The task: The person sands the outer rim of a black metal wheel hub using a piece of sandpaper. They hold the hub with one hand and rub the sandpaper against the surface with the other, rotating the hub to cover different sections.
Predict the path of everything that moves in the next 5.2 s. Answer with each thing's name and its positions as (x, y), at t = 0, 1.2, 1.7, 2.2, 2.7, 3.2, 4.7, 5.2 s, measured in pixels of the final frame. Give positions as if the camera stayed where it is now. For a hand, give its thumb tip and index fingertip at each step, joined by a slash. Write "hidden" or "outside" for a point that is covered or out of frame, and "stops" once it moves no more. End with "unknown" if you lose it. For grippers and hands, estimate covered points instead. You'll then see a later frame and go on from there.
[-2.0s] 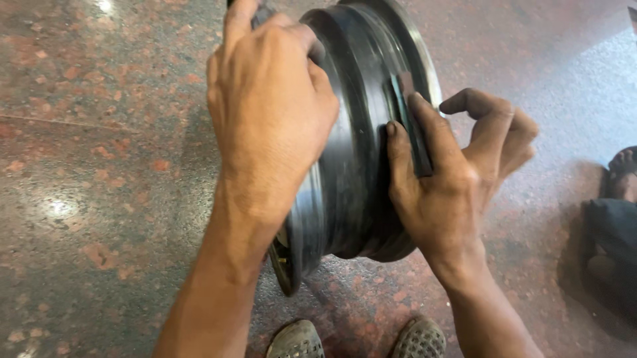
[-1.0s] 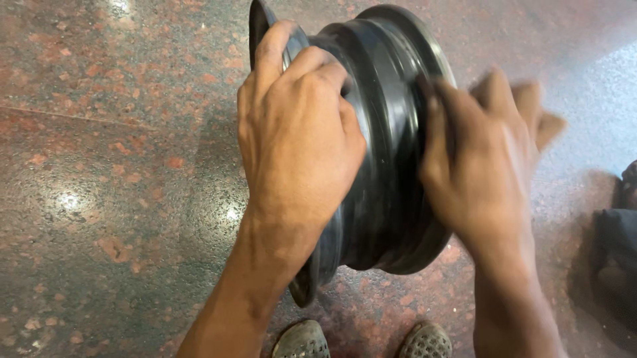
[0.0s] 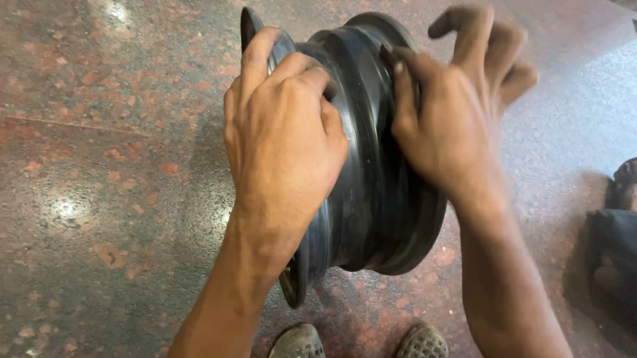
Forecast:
folded piece of sandpaper: (400, 75) (401, 91) (415, 126) (414, 110) (400, 75) (400, 94) (401, 82) (413, 123)
left hand: (318, 99)/(323, 86) (313, 93)/(316, 74) (316, 91)/(319, 74) (317, 71)/(317, 60) (316, 74)/(317, 60) (308, 72)/(310, 64) (318, 84)/(316, 71) (313, 100)/(316, 91)
right hand: (405, 85)/(403, 73) (362, 116)/(400, 67) (367, 144)/(416, 80) (371, 124)/(412, 71) (371, 101)/(401, 57) (365, 113)/(399, 66) (369, 96)/(401, 61) (366, 138)/(411, 78)

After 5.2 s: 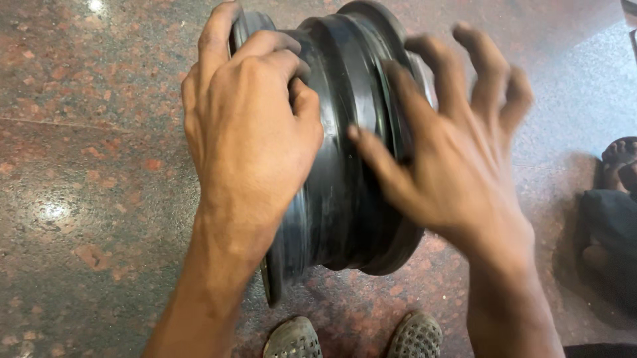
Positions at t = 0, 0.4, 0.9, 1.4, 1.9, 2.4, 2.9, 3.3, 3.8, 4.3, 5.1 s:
black metal wheel rim: (330, 146) (331, 146) (331, 147) (335, 158) (327, 148) (319, 150) (315, 152) (316, 154) (324, 153) (325, 152) (322, 157)
folded piece of sandpaper: (395, 107) (395, 115) (398, 104) (393, 85) (405, 117) (390, 95) (399, 129) (396, 123) (392, 99) (371, 71) (369, 75)
left hand: (292, 88)/(295, 79) (296, 91)/(297, 81) (299, 98)/(296, 83) (302, 109)/(298, 95) (337, 155)/(319, 127) (289, 116)/(282, 81) (296, 129)/(283, 91) (303, 136)/(294, 99) (307, 132)/(303, 102) (284, 109)/(292, 84) (279, 125)/(290, 102)
right hand: (349, 125)/(392, 62) (348, 128)/(395, 68) (350, 120)/(400, 74) (347, 129)/(389, 48) (412, 133)/(418, 101) (406, 115)/(404, 89) (402, 124)/(400, 104) (393, 129)/(392, 93) (374, 145)/(378, 69) (373, 98)/(363, 59) (376, 90)/(362, 63)

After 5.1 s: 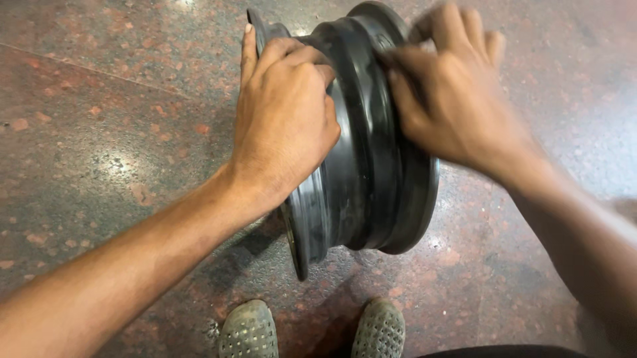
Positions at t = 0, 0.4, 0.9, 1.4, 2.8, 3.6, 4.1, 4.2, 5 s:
folded piece of sandpaper: (396, 70) (406, 84) (404, 77) (393, 36) (406, 106) (410, 88) (403, 55) (409, 91) (411, 100)
left hand: (314, 100)/(326, 84) (319, 90)/(331, 83) (319, 79)/(333, 74) (316, 80)/(332, 81) (321, 67)/(323, 69) (314, 65)/(322, 70) (321, 70)/(324, 70) (315, 70)/(324, 72) (317, 78)/(321, 71)
right hand: (400, 82)/(392, 60) (409, 88)/(400, 69) (414, 84)/(404, 67) (399, 56)/(394, 40) (416, 118)/(412, 86) (418, 99)/(413, 76) (413, 78)/(404, 55) (417, 97)/(408, 72) (419, 104)/(409, 80)

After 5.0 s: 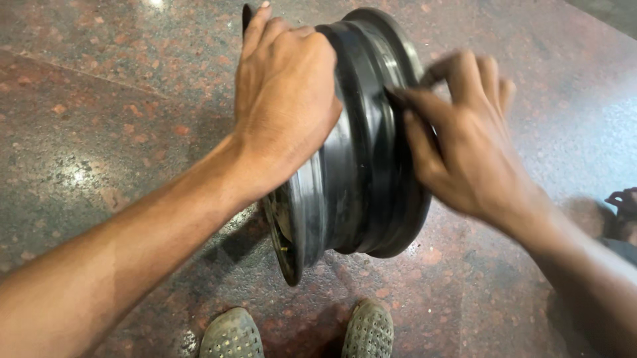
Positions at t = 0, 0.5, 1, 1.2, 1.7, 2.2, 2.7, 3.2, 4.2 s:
folded piece of sandpaper: (402, 105) (398, 116) (403, 135) (405, 129) (412, 128) (402, 111) (407, 125) (421, 118) (414, 128)
left hand: (310, 83)/(314, 76) (318, 87)/(317, 74) (312, 84)/(312, 74) (306, 68)/(316, 57) (309, 76)/(317, 71) (308, 73)/(316, 64) (305, 64)/(314, 56) (304, 68)/(317, 57) (311, 68)/(312, 64)
right hand: (410, 110)/(400, 87) (408, 126)/(405, 92) (381, 169)/(411, 106) (377, 172)/(411, 97) (373, 185)/(410, 88) (398, 146)/(412, 84) (410, 177)/(413, 85) (406, 118)/(403, 79) (393, 132)/(403, 84)

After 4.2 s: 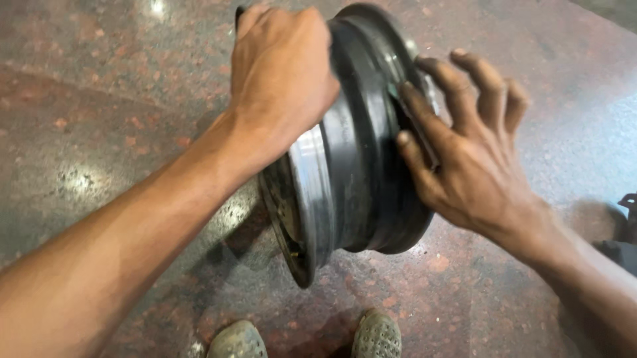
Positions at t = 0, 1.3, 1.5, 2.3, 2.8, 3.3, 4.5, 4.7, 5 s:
black metal wheel rim: (340, 137) (345, 125) (341, 126) (346, 130) (347, 133) (343, 135) (342, 130) (344, 130) (347, 129)
folded piece of sandpaper: (415, 127) (406, 77) (419, 115) (434, 123) (413, 83) (406, 95) (419, 102) (412, 65) (427, 84)
left hand: (310, 69)/(310, 65) (317, 66)/(314, 52) (315, 58)/(318, 38) (317, 60)/(316, 42) (320, 63)/(323, 56) (313, 60)/(324, 51) (313, 58)/(324, 44) (320, 66)/(329, 47) (320, 62)/(324, 51)
right hand: (394, 131)/(403, 83) (395, 97)/(400, 56) (401, 126)/(406, 84) (419, 130)/(413, 90) (408, 103)/(401, 69) (397, 113)/(397, 75) (409, 107)/(398, 66) (406, 83)/(393, 48) (415, 91)/(397, 58)

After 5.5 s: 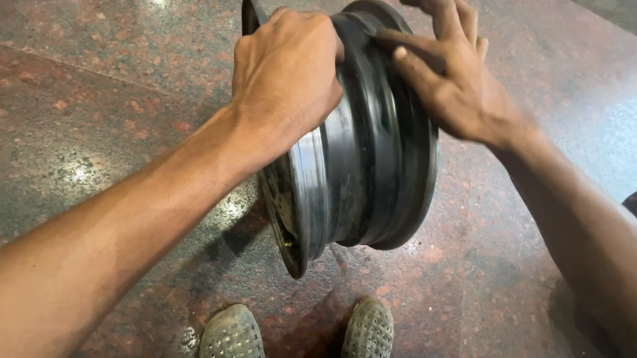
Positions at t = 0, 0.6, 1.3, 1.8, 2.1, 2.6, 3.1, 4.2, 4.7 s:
folded piece of sandpaper: (410, 54) (423, 81) (430, 111) (408, 59) (410, 93) (397, 63) (410, 87) (417, 124) (404, 60)
left hand: (320, 67)/(331, 55) (322, 81)/(329, 67) (318, 71)/(329, 59) (314, 70)/(328, 62) (317, 69)/(327, 58) (312, 63)/(327, 57) (316, 69)/(333, 67) (315, 62)/(327, 52) (315, 71)/(322, 58)
right hand: (405, 68)/(387, 45) (408, 83)/(390, 57) (417, 116)/(398, 80) (404, 79)/(391, 48) (405, 101)/(402, 63) (401, 83)/(397, 53) (399, 92)/(399, 60) (407, 139)/(412, 89) (401, 84)/(398, 42)

